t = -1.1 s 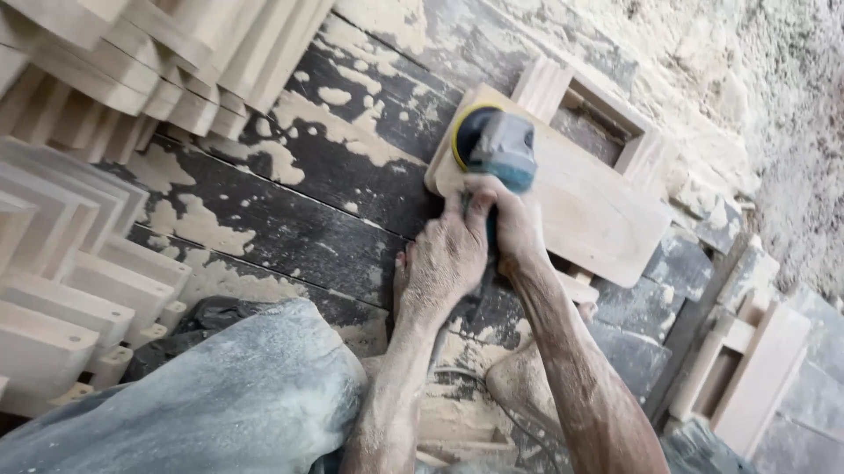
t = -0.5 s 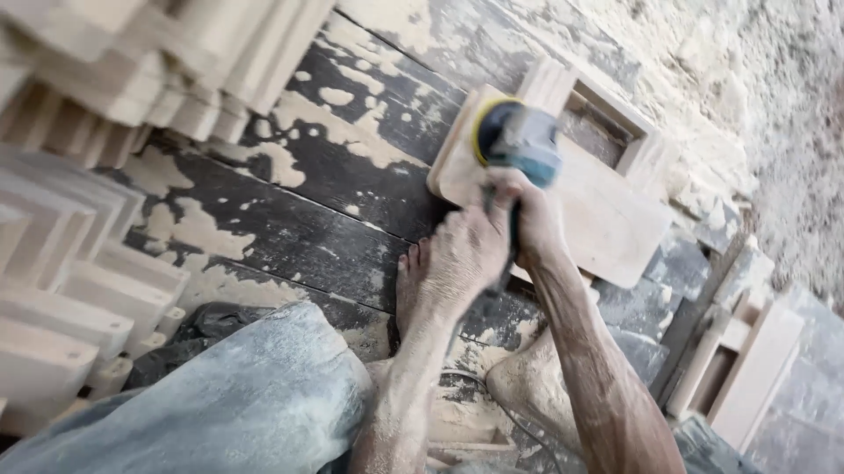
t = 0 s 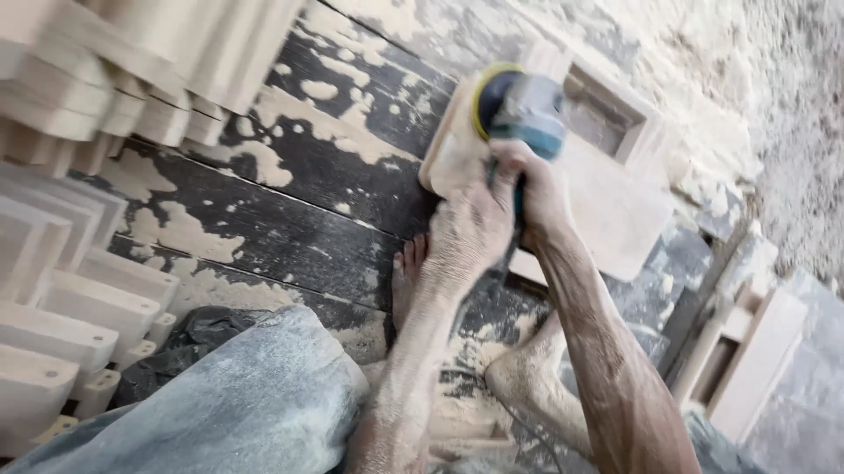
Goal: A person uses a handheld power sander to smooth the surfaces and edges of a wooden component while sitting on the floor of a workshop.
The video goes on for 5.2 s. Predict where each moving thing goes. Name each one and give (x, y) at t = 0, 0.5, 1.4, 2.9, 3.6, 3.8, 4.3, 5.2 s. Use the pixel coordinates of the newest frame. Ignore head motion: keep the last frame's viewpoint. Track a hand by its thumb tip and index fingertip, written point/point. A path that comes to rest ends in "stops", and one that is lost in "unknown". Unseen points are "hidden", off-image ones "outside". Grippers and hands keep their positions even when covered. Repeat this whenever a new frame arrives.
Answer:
teal power sander with yellow disc: (525, 129) (533, 121) (672, 217) (664, 224) (518, 133) (526, 135) (525, 129) (713, 250)
left hand: (513, 156)/(489, 191) (538, 151)/(500, 170) (680, 232)/(628, 241) (631, 262)/(629, 247) (508, 155)/(473, 164) (517, 158)/(481, 145) (515, 143)/(478, 149) (724, 262)/(658, 255)
right hand: (493, 137)/(498, 149) (502, 138)/(500, 142) (636, 221)/(637, 224) (641, 230)/(641, 230) (483, 146)/(484, 152) (495, 142)/(492, 152) (487, 131)/(486, 145) (682, 241)/(674, 251)

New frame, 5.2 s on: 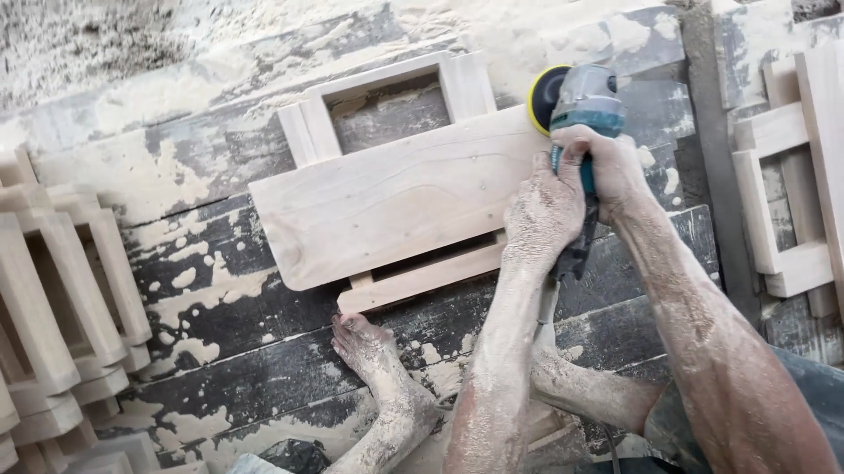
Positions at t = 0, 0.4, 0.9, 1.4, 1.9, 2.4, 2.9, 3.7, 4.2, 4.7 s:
teal power sander with yellow disc: (585, 118) (554, 132) (532, 180) (580, 200) (500, 237) (353, 298) (585, 203) (369, 237) (577, 156) (271, 227)
left hand: (569, 143)/(543, 163) (553, 149)/(527, 167) (530, 201)/(510, 220) (590, 220)/(548, 216) (490, 296)/(456, 280) (372, 340)/(372, 320) (581, 232)/(559, 241) (388, 290)/(374, 280) (561, 187)/(544, 201) (250, 265)/(294, 278)
right hand: (550, 134)/(566, 140) (528, 155)/(537, 153) (510, 210)/(525, 194) (541, 218)/(556, 228) (477, 267)/(486, 262) (331, 348)/(341, 323) (552, 221)/(560, 221) (339, 280)/(356, 253) (556, 186)/(550, 166) (238, 262)/(273, 254)

